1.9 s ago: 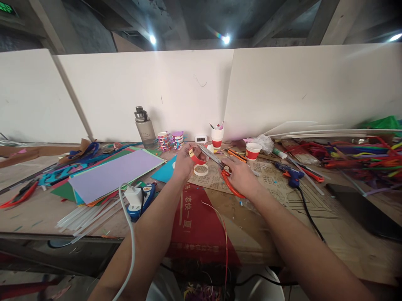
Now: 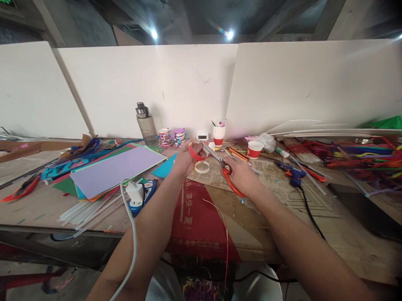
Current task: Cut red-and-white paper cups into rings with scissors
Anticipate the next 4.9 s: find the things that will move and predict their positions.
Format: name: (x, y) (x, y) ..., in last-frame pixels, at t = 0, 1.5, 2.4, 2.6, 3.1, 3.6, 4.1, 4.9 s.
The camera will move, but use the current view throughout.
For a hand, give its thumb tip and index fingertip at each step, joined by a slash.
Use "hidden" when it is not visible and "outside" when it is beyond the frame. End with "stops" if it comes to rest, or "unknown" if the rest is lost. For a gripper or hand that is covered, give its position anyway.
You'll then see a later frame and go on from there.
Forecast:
scissors with red and yellow handles: (224, 166) (223, 164) (223, 165) (223, 164) (223, 165) (224, 166) (224, 167) (237, 167)
right hand: (225, 168)/(220, 163) (224, 169)/(219, 159) (226, 169)/(220, 162) (225, 169)/(219, 162) (224, 169)/(220, 159) (226, 169)/(220, 163) (226, 171)/(220, 161) (239, 170)/(239, 168)

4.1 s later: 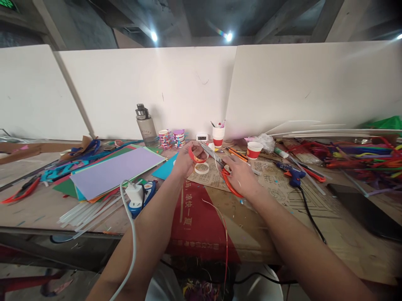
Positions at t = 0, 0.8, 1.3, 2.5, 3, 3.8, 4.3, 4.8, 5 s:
scissors with red and yellow handles: (223, 168) (236, 167) (237, 169) hidden (215, 169) stops
red paper cup ring: (197, 154) (194, 150) (201, 153) (191, 161) stops
left hand: (206, 148)/(201, 150) (205, 144)/(198, 150) (203, 148)/(200, 146) (244, 190)/(253, 194) (245, 192)/(253, 200) (246, 195)/(252, 202) (240, 186)/(247, 193) stops
right hand: (225, 172)/(219, 161) (239, 171)/(238, 169) (241, 171)/(239, 168) (219, 168)/(221, 162) (206, 168)/(206, 159) (196, 166)/(197, 156) (187, 161)/(190, 155) (186, 167)/(190, 158) (188, 165)/(191, 158)

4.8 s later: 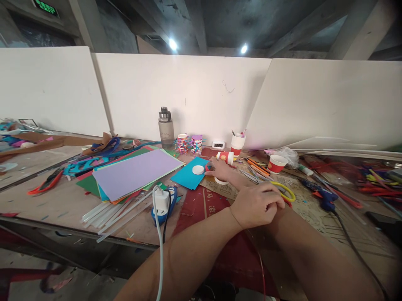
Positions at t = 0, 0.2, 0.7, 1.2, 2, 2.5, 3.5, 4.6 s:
white paper cup bottom: (198, 170) (198, 170) (198, 170) (198, 170) (196, 166) (211, 165) stops
left hand: (273, 202)/(280, 209) (274, 202)/(281, 210) (271, 199)/(278, 205) (274, 203)/(285, 207) (269, 195)/(278, 200) (271, 201)/(278, 208) (270, 201)/(277, 208) (247, 171)/(255, 169)
right hand: (204, 173)/(208, 163) (206, 171)/(209, 164) (204, 172)/(206, 166) (223, 167)/(222, 166) (195, 169)/(194, 162) (208, 167)/(210, 163) (209, 164)/(208, 161) (232, 169)/(226, 169)

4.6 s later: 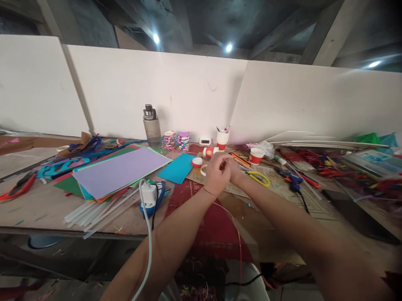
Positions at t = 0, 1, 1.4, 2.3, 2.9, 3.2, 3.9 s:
whole red-and-white paper cup: (210, 152) (210, 152) (210, 152) (226, 164) (230, 165) (233, 164) (228, 165)
left hand: (228, 162)/(234, 161) (215, 160)/(216, 158) (224, 160)/(228, 166) (224, 156)/(221, 155) (237, 175)/(228, 160) (239, 175)/(231, 161) (237, 175)/(229, 163)
right hand: (216, 163)/(211, 163) (223, 198)/(217, 212) (216, 154)/(217, 154) (233, 159)/(225, 160) (226, 162)/(230, 150) (229, 160)/(235, 149) (223, 167)/(227, 153)

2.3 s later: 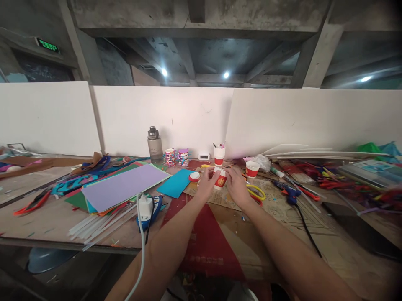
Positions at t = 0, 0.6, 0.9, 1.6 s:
left hand: (219, 170)/(216, 169) (232, 188)/(223, 173) (234, 188)/(225, 175) (232, 188)/(225, 177)
right hand: (227, 173)/(220, 174) (220, 176)/(224, 164) (223, 174)/(229, 163) (218, 180)/(222, 167)

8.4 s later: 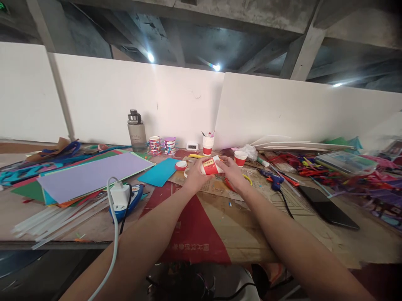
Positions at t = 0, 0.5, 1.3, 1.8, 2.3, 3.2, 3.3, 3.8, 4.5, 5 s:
scissors with red and yellow handles: (242, 180) (231, 178) (228, 168) hidden hidden (221, 176) stops
whole red-and-white paper cup: (211, 166) (208, 159) (197, 154) (191, 153) (190, 152) (193, 153) (193, 154) (186, 150) (191, 152) (191, 154)
left hand: (213, 175)/(208, 160) (208, 161)/(201, 160) (195, 153)/(191, 156) (192, 150)/(185, 153) (191, 149)/(185, 150) (196, 150)/(187, 149) (195, 149)/(188, 150) (184, 143)/(184, 145) (193, 149)/(186, 148) (197, 151)/(187, 147)
right hand: (215, 158)/(217, 157) (226, 168)/(230, 171) (225, 172)/(221, 161) unknown

